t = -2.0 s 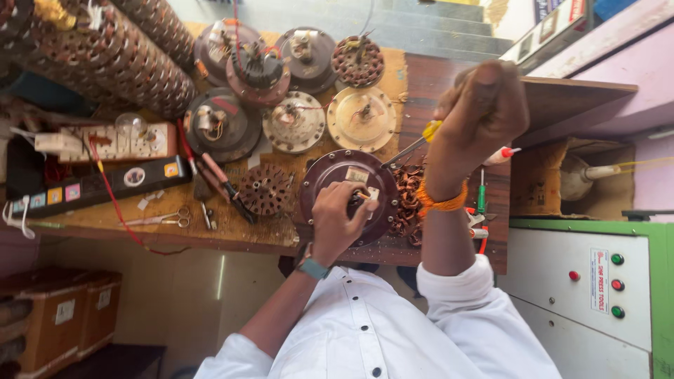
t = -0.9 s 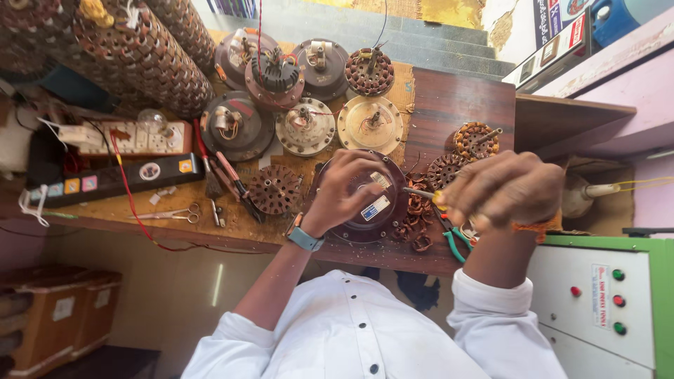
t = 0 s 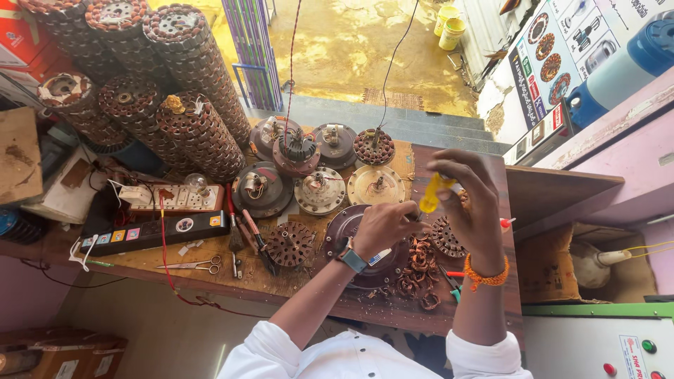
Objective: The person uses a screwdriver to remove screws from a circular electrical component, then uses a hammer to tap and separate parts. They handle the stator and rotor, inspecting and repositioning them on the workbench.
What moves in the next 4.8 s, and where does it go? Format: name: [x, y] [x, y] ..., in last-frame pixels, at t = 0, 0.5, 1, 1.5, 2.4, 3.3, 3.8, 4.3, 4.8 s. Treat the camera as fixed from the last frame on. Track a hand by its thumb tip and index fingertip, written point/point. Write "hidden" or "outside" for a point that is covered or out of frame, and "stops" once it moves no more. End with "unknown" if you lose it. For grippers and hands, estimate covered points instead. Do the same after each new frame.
yellow-handled screwdriver: [431, 196] [443, 192] [440, 189] [401, 190] [359, 177] [341, 182] [358, 159] [352, 156] [346, 154]
maroon fan motor: [365, 245] [363, 244] [374, 250] [378, 251] [366, 248] [368, 245] stops
left hand: [426, 229]/[411, 221] [420, 221]/[416, 211] [341, 218]/[342, 209] [356, 220]/[359, 213] [390, 253]/[381, 231] [396, 239]/[389, 228] [396, 237]/[389, 223] [369, 223]/[357, 207] [354, 179]/[359, 179]
right hand: [438, 188]/[435, 169] [466, 165]/[458, 153] [517, 172]/[488, 155] [444, 165]/[443, 157] [379, 142]/[368, 140] [350, 129]/[350, 159] [369, 112]/[352, 129] [351, 98]/[349, 109] [350, 102]/[335, 116]

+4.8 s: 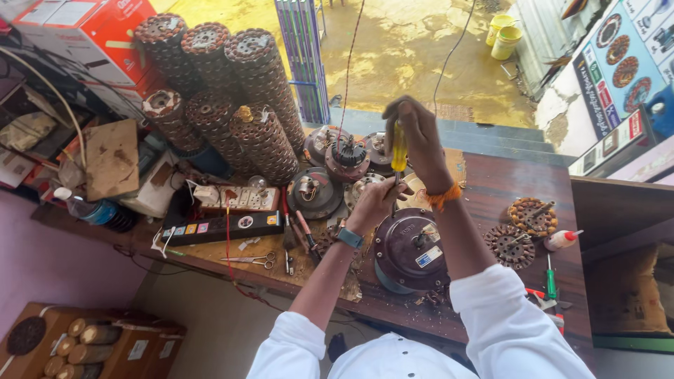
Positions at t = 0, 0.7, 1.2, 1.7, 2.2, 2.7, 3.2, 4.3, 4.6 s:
yellow-handled screwdriver: [398, 160] [387, 163] [395, 167] [397, 165] [512, 213] [476, 273] [462, 263] [438, 255] [433, 275]
maroon fan motor: [414, 248] [411, 248] [417, 247] [417, 247] [420, 253] [424, 255] [422, 255] [438, 260] [437, 255]
left hand: [404, 187]/[409, 186] [399, 189]/[394, 185] [398, 194]/[405, 191] [406, 201]/[403, 195] [387, 271]/[385, 255] [410, 307]/[408, 288] [411, 305]/[408, 292] [459, 257]/[450, 225] [458, 253]/[447, 222]
right hand: [404, 110]/[388, 124] [370, 135]/[368, 123] [390, 143]/[381, 131] [405, 135]/[387, 119] [625, 198]/[570, 184] [564, 284]/[534, 244] [523, 261]/[500, 230] [443, 235]/[448, 246] [435, 268]/[442, 272]

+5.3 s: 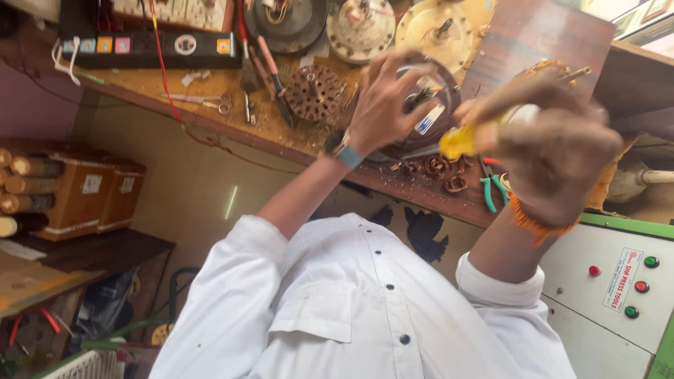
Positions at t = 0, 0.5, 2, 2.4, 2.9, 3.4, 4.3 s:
yellow-handled screwdriver: [455, 143] [515, 93] [553, 118] [593, 235] [553, 190] [529, 159] [543, 164]
maroon fan motor: [413, 105] [407, 99] [411, 104] [406, 107] [398, 105] [399, 105] [406, 101]
left hand: [440, 109]/[435, 71] [430, 147]/[413, 136] [397, 166]/[410, 150] [400, 169]/[390, 157] [392, 162]/[387, 152] [388, 159]/[394, 153] [368, 72]/[372, 63]
right hand: [488, 128]/[485, 115] [457, 125]/[474, 61] [540, 122]/[589, 71] [641, 264]/[667, 279] [577, 211]/[576, 216] [548, 160]/[546, 158] [453, 80]/[458, 64]

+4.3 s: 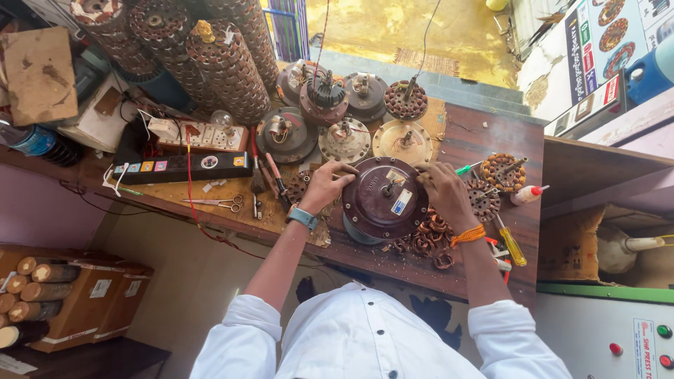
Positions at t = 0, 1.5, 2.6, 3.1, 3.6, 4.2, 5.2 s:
maroon fan motor: [385, 197] [380, 203] [380, 199] [382, 197] [379, 204] [376, 204] [371, 205]
left hand: [353, 177]/[356, 170] [346, 182]/[352, 177] [350, 174]/[345, 170] [417, 227]/[429, 214] [363, 244]/[369, 234] [381, 250]/[377, 240] [360, 221]/[363, 209]
right hand: [421, 178]/[423, 167] [406, 184]/[421, 183] [411, 182]/[406, 173] [442, 201]/[432, 193] [472, 261]/[466, 253] [490, 248]/[482, 239] [436, 265]/[443, 262]

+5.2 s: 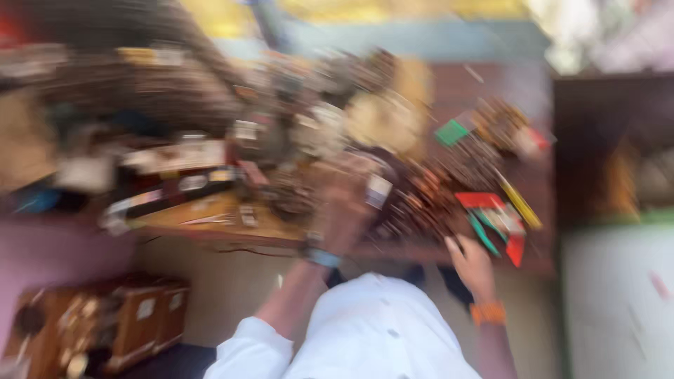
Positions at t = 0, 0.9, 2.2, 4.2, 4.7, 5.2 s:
blue-headed hammer with wooden handle: hidden hidden hidden hidden outside [554, 261]
left hand: [355, 209]/[356, 195] [338, 184]/[338, 176] [273, 238]/[269, 235] [486, 356]/[488, 353] [439, 328]/[438, 321] [350, 298]/[351, 291]
right hand: [446, 235]/[456, 230] [496, 206]/[501, 197] [436, 237]/[435, 230] unknown

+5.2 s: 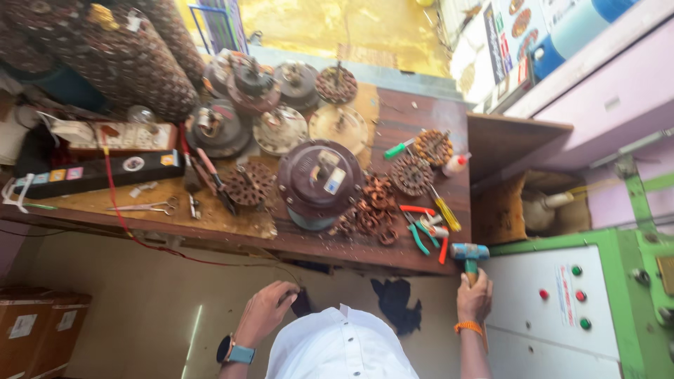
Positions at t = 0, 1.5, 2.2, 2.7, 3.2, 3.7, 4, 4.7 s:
maroon fan motor: [319, 178] [309, 183] [321, 175] [327, 162] [317, 161] [323, 158] [318, 160] [299, 162]
blue-headed hammer with wooden handle: [471, 265] hidden [442, 241] [454, 281] [478, 294] [415, 169] [427, 182] [382, 174]
left hand: [295, 297]/[296, 291] [275, 216]/[269, 187] [332, 204]/[325, 144] [324, 208]/[315, 151] [326, 207]/[307, 140] [326, 210]/[306, 135] [335, 213]/[305, 144] [330, 215]/[284, 152]
right hand: [462, 268]/[479, 261] [348, 167]/[343, 167] [361, 178]/[352, 176] [450, 275]/[489, 258] [471, 267]/[495, 263] [415, 161]/[455, 144] [429, 167]/[453, 160] [387, 171]/[398, 144]

